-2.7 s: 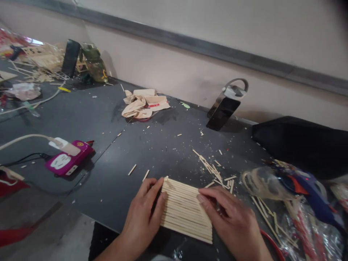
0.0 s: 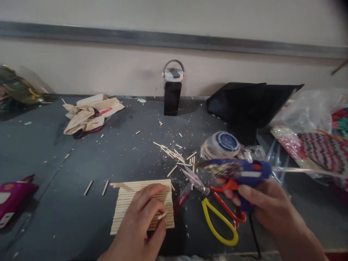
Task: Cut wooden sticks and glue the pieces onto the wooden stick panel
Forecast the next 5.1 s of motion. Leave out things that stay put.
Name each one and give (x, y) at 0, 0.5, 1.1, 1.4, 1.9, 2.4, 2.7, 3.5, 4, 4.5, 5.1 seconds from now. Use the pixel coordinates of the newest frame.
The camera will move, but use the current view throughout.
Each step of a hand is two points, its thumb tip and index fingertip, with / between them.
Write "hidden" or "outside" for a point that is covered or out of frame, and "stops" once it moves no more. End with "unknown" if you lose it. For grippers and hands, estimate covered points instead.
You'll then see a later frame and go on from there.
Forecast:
blue hot glue gun: (244, 173) (205, 184) (204, 181) (202, 180) (202, 180) (203, 183) (203, 184) (203, 184) (203, 184) (203, 181) (206, 181)
short wooden stick piece: (162, 215) (161, 211) (161, 210) stops
left hand: (158, 216)/(165, 217) (157, 215)/(164, 215) (158, 213)/(165, 212) stops
right hand: (233, 186)/(224, 176) (205, 192)/(198, 179) (204, 189)/(197, 178) (202, 187)/(196, 178) (203, 186)/(197, 179) (203, 189)/(197, 180) (204, 190)/(198, 180) (204, 190)/(197, 182) (204, 191)/(197, 184) (203, 187)/(199, 178) (205, 188)/(201, 179)

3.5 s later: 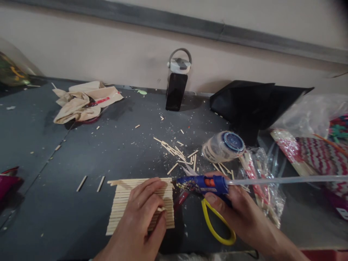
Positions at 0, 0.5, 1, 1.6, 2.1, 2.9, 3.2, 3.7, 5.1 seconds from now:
blue hot glue gun: (207, 185) (208, 185) (207, 182) (211, 182) (207, 184) (270, 184) (226, 181) (268, 179) (285, 153)
short wooden stick piece: (160, 209) (161, 209) (161, 209) (161, 209) (160, 208) (160, 208) (159, 206) (159, 207) (152, 205)
left hand: (158, 213)/(166, 212) (158, 213)/(165, 213) (159, 211)/(166, 211) (159, 212)/(165, 213) (158, 213)/(166, 212) (158, 212)/(167, 208) (160, 211)/(166, 209) (160, 209)/(166, 210) (159, 205)/(157, 206)
right hand: (209, 191)/(201, 182) (209, 192)/(201, 185) (208, 189)/(202, 178) (210, 189)/(204, 179) (208, 190)/(201, 181) (263, 192)/(246, 171) (229, 190)/(216, 192) (253, 190)/(236, 170) (272, 167)/(276, 138)

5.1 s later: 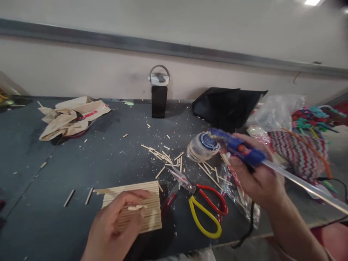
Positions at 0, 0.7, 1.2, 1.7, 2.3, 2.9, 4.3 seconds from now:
blue hot glue gun: (238, 147) (215, 136) stops
short wooden stick piece: (137, 207) (144, 192) (169, 192) (163, 183) (159, 181) stops
left hand: (143, 207)/(142, 208) (141, 194)/(148, 195) (148, 202)/(154, 187) (152, 198)/(155, 180) stops
right hand: (231, 159)/(232, 136) (219, 156)/(213, 144) (169, 197)/(164, 192) (165, 188)/(160, 182) (162, 185)/(156, 182) stops

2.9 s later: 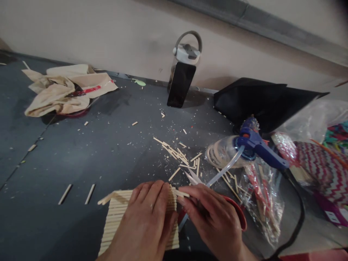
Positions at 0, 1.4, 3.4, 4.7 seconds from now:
wooden stick panel: (140, 220) (140, 220) (134, 213) (149, 225)
short wooden stick piece: (181, 194) (180, 192) (171, 187) (184, 195)
left hand: (171, 208)/(175, 189) (171, 209)/(174, 189) (99, 210)/(103, 192) (116, 217)/(120, 189)
right hand: (185, 198)/(179, 195) (183, 196)/(178, 192) (233, 215)/(227, 207) (197, 208)/(196, 197)

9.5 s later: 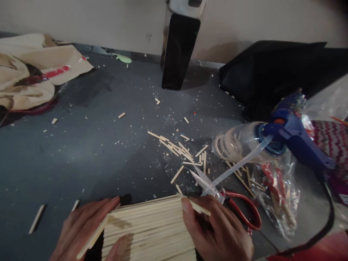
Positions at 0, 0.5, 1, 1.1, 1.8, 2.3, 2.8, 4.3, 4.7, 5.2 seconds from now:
wooden stick panel: (148, 236) (149, 238) (150, 240) (150, 241) (144, 230) outside stops
short wooden stick piece: (198, 207) (198, 207) (195, 206) (194, 205) (183, 193) (205, 218) (205, 218) (205, 218) (206, 215) (203, 210)
right hand: (186, 200)/(188, 202) (186, 203)/(187, 208) (187, 217)/(193, 205) (203, 235)/(204, 212) (257, 246)/(242, 232) (222, 237)/(211, 217) (207, 225)/(206, 206) (209, 224)/(202, 209) (209, 228)/(199, 213) (207, 227)/(199, 214)

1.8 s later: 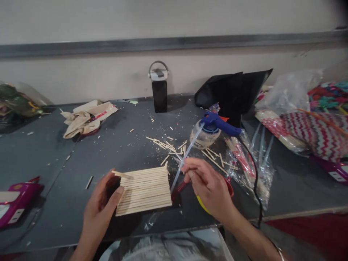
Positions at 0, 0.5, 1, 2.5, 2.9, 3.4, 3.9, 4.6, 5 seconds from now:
left hand: (120, 185)/(116, 172) (145, 207)/(142, 184) (173, 185)/(164, 164) (168, 169)/(167, 160) (169, 167)/(170, 162) (168, 166)/(170, 166) stops
right hand: (191, 172)/(185, 168) (180, 178)/(170, 163) (179, 181)/(170, 161) (179, 179)/(170, 165) (179, 181)/(168, 167) stops

